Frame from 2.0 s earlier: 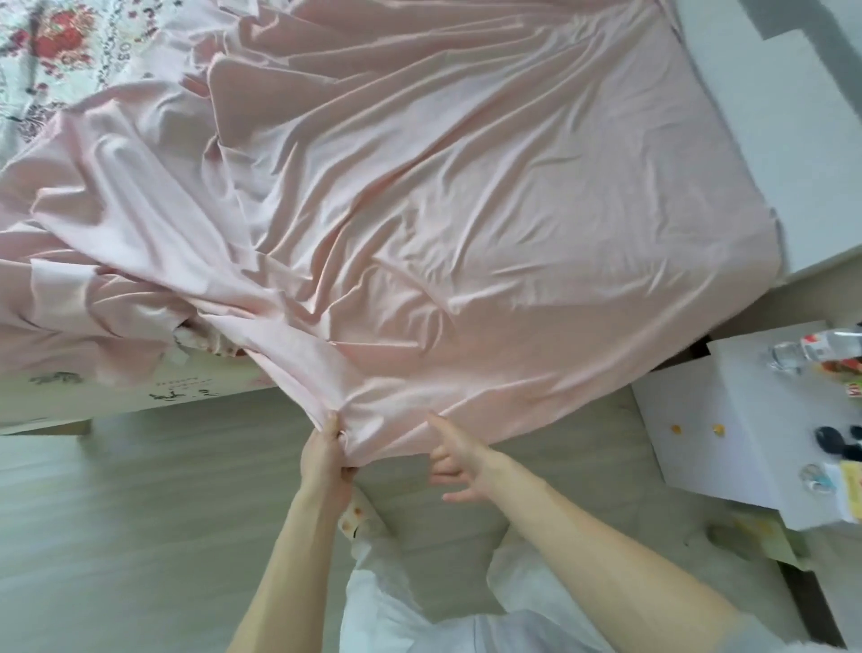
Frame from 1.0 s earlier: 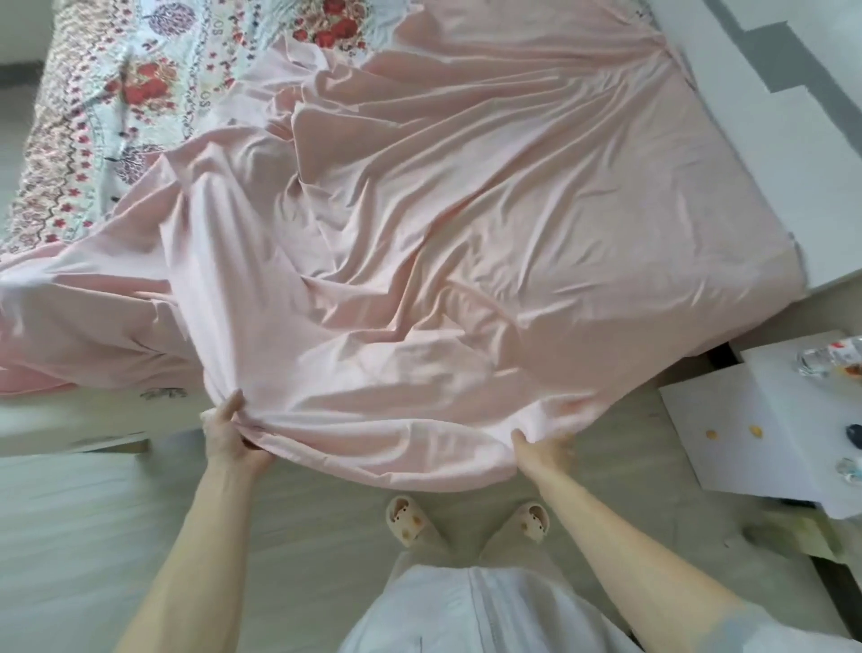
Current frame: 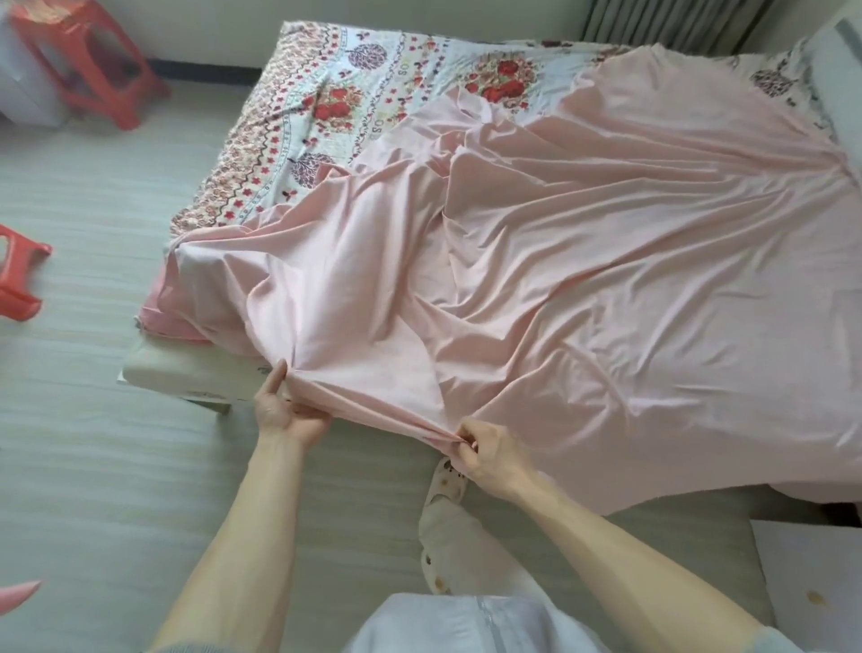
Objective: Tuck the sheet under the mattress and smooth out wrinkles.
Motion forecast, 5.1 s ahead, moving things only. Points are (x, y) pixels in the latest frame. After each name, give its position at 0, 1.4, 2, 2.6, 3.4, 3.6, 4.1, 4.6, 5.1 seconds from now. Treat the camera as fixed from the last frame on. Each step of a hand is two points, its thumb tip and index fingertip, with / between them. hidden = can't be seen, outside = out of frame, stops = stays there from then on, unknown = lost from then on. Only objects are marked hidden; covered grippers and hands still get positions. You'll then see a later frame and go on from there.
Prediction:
pink bed sheet: (552, 269) (332, 220) (243, 218) (199, 180) (240, 149) (196, 128) (156, 126) (110, 133) (102, 142)
left hand: (298, 358)/(312, 355) (23, 254)/(64, 259) (25, 290)/(36, 286) (5, 299)/(49, 305) (6, 298)/(34, 305) (69, 213)/(82, 246) (40, 204)/(62, 213) (28, 186)/(44, 198) (7, 182)/(6, 189)
right hand: (458, 443)/(466, 448) (321, 389)/(322, 390) (81, 338)/(92, 344) (92, 282)/(115, 302) (71, 258)/(63, 251) (40, 230)/(47, 243) (5, 281)/(19, 283) outside outside

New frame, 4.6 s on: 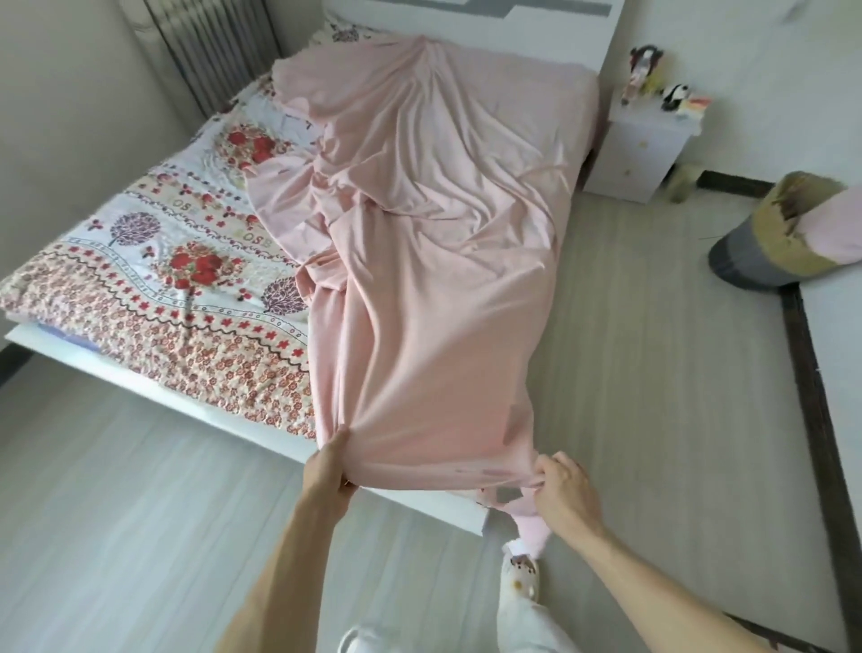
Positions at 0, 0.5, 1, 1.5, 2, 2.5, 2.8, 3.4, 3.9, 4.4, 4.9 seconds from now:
pink bed sheet: (431, 222) (397, 268) (405, 373) (395, 402) (388, 307) (378, 244) (373, 249) (363, 242) (353, 251) (295, 249) (226, 185)
left hand: (350, 427)/(349, 437) (278, 515)/(278, 531) (291, 552)/(293, 561) (279, 547)/(279, 560) (300, 446)/(289, 442) (303, 346)/(279, 343) (299, 339)/(309, 350) (256, 342)/(260, 356) (151, 378)/(156, 394) (179, 371)/(186, 371) (103, 337)/(124, 345)
right hand: (539, 493)/(538, 492) outside outside outside/(394, 643) (368, 485)/(380, 471) (337, 392)/(363, 378) (333, 394)/(362, 380) (332, 391)/(361, 382) (295, 395)/(315, 391) (190, 342)/(217, 338) (130, 350)/(123, 343)

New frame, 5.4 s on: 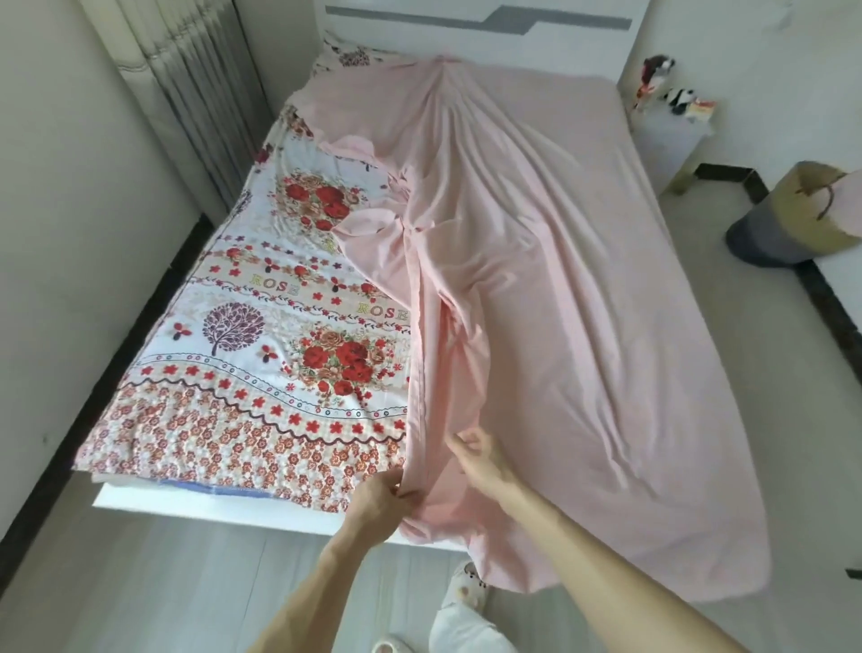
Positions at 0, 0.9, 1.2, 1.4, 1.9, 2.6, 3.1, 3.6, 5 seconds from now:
pink bed sheet: (539, 269) (429, 273) (403, 269) (393, 269) (375, 261) (363, 284) (356, 278) (300, 281) (110, 252)
left hand: (416, 495)/(419, 490) (317, 460)/(315, 463) (243, 494)/(208, 497) (217, 493)/(218, 490) (217, 506)/(213, 504) (224, 443)/(227, 443) (142, 519)/(146, 521) (124, 428)/(146, 447) outside
right hand: (443, 437)/(448, 443) (341, 481)/(324, 478) (251, 399)/(280, 417) (233, 438)/(269, 444) (238, 453)/(265, 462) (162, 519)/(187, 522) (215, 422)/(241, 417) (85, 487)/(83, 488) outside

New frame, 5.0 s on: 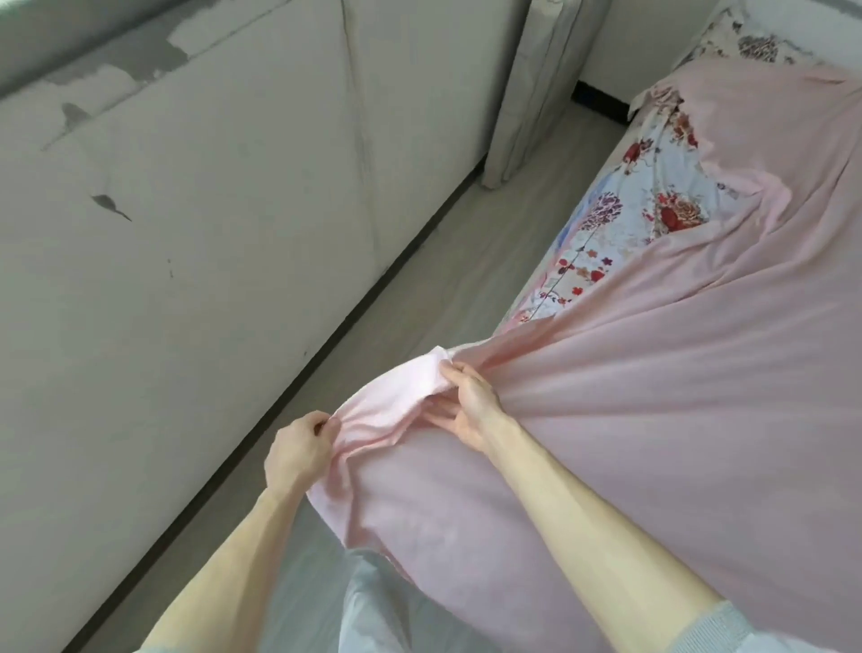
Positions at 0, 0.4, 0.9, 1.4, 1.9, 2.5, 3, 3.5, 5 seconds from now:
pink bed sheet: (714, 364) (534, 382) (573, 369) (676, 406) (713, 478) (685, 498) (725, 459) (715, 392) (700, 261)
left hand: (332, 419)/(335, 432) (288, 442)/(286, 440) (420, 429)/(409, 448) (401, 437)/(391, 451) (381, 457)/(376, 476) (363, 478)/(357, 463) (468, 385)/(467, 361) (526, 328)/(519, 319) (534, 255)/(538, 259)
right hand: (435, 364)/(435, 367) (413, 388)/(429, 381) (458, 429)/(487, 413) (471, 498)/(459, 521) (464, 544)/(452, 563) (423, 573)/(421, 587) (484, 474)/(491, 477) (492, 404)/(511, 406) (568, 231)/(569, 243)

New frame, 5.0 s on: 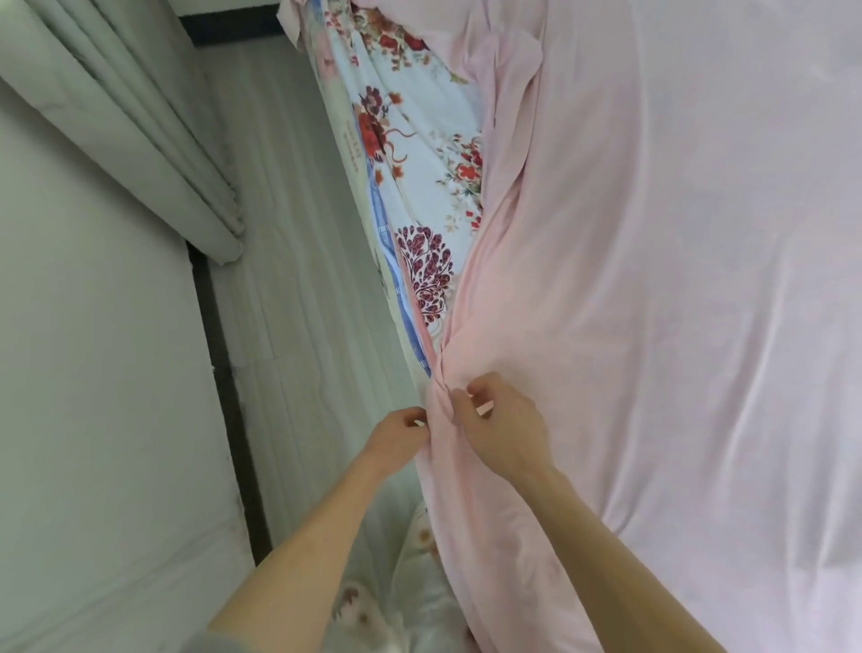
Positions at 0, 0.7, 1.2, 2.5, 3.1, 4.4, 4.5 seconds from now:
pink bed sheet: (673, 296) (606, 291) (498, 208) outside outside outside outside
left hand: (429, 430)/(440, 430) (237, 410)/(237, 441) (205, 371)/(228, 395) (283, 84)/(264, 92) (281, 79)/(271, 81) outside outside
right hand: (456, 390)/(467, 394) (468, 454)/(471, 457) (297, 308)/(304, 299) (259, 143)/(248, 142) (345, 19)/(339, 26) outside outside

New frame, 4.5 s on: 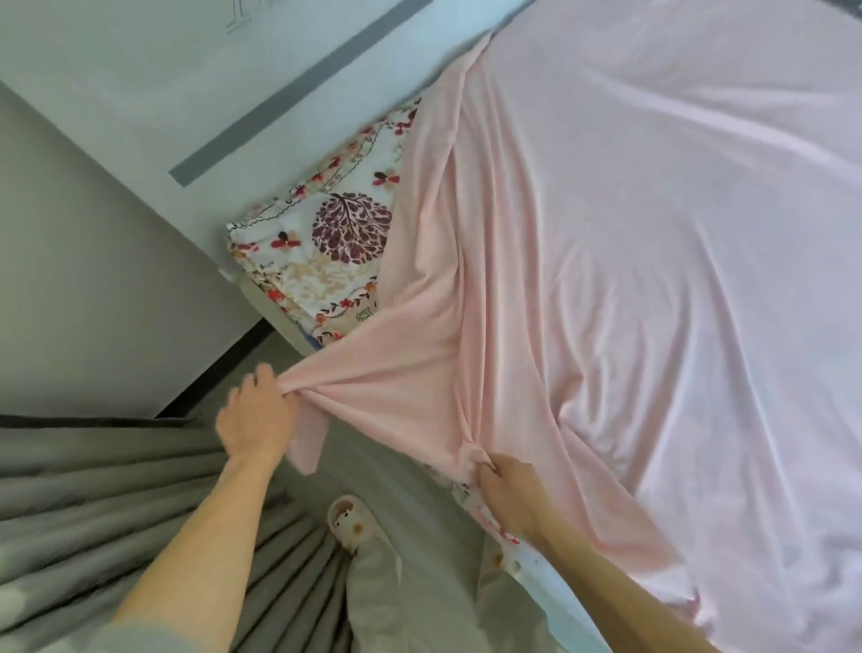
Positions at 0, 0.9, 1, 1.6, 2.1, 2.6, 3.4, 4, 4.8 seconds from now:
pink bed sheet: (646, 296) (420, 269) (385, 259) (342, 210) (449, 139) (417, 86) (312, 158) (352, 127) (390, 106)
left hand: (281, 386)/(268, 382) (82, 344)/(81, 324) (90, 339)/(90, 314) (163, 358)/(156, 320) (208, 323)/(201, 350) (53, 258)/(78, 274) (164, 293)/(159, 274) (203, 238)/(221, 261) (138, 213)/(148, 239)
right hand: (481, 459)/(474, 487) (271, 339)/(273, 351) (217, 293)/(234, 309) (208, 314)/(211, 307) (246, 268)/(254, 295) (170, 208)/(194, 231) (219, 255)/(217, 251) (238, 204)/(239, 202) (268, 134)/(263, 132)

